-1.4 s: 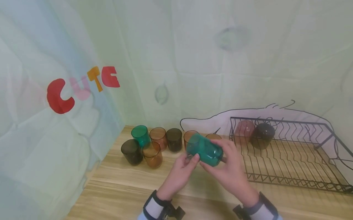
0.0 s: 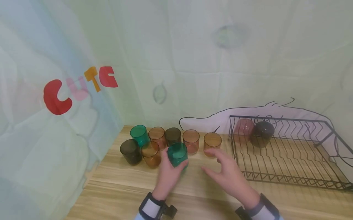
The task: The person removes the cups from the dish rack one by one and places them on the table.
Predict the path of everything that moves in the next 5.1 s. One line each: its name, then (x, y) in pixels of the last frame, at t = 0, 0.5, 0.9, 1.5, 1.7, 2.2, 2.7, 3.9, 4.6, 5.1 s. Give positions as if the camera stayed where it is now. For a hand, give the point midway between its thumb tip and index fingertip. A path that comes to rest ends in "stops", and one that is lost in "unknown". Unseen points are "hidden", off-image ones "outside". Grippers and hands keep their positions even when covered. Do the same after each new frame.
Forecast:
teal translucent cup: (178, 155) (174, 154) (172, 153) (169, 155) stops
dark smoky cup: (262, 134) (262, 134) (262, 134) (262, 134) (262, 134) (262, 134) (258, 132) (262, 140) (255, 124) (236, 127)
left hand: (173, 152) (168, 153) (165, 150) (172, 144) (182, 146) (198, 154) (199, 159) (197, 162) (194, 155) (195, 153)
right hand: (196, 159) (196, 161) (196, 161) (218, 142) (230, 136) (248, 131) (250, 126) (254, 134) (251, 121) (230, 125)

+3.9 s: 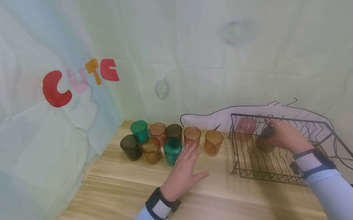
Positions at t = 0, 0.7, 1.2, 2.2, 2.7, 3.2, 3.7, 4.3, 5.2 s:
dark smoky cup: (266, 139) (264, 123) (246, 126) (213, 139) (211, 143) (206, 147) (203, 151) (196, 152) (192, 152)
left hand: (199, 159) (196, 152) (197, 151) (194, 144) (192, 141) (197, 144) (196, 148) (189, 149) (184, 150)
right hand: (255, 133) (254, 120) (234, 124) (207, 140) (205, 146) (203, 151) (205, 152) (209, 153) (208, 158)

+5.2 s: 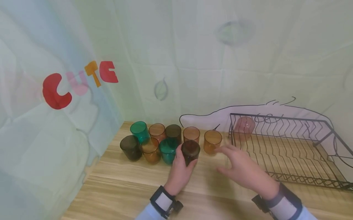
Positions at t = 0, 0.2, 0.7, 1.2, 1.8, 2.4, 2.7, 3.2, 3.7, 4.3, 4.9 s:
pink translucent cup: (244, 128) (244, 128) (244, 128) (244, 128) (244, 128) (242, 126) (241, 126) (246, 129) (251, 124) (244, 122) (224, 130)
left hand: (183, 150) (183, 151) (182, 149) (190, 145) (207, 152) (214, 164) (214, 164) (212, 162) (207, 160) (204, 155) (196, 145)
right hand: (207, 158) (207, 158) (214, 154) (229, 132) (236, 126) (234, 121) (233, 121) (235, 126) (240, 123) (235, 118) (218, 132)

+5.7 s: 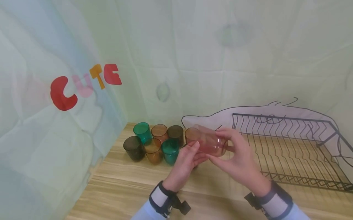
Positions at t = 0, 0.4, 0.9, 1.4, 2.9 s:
pink translucent cup: (210, 141) (208, 142) (208, 143) (208, 144) (220, 158)
left hand: (195, 143) (196, 142) (195, 141) (199, 142) (212, 155)
right hand: (206, 144) (205, 146) (205, 148) (209, 148) (227, 143)

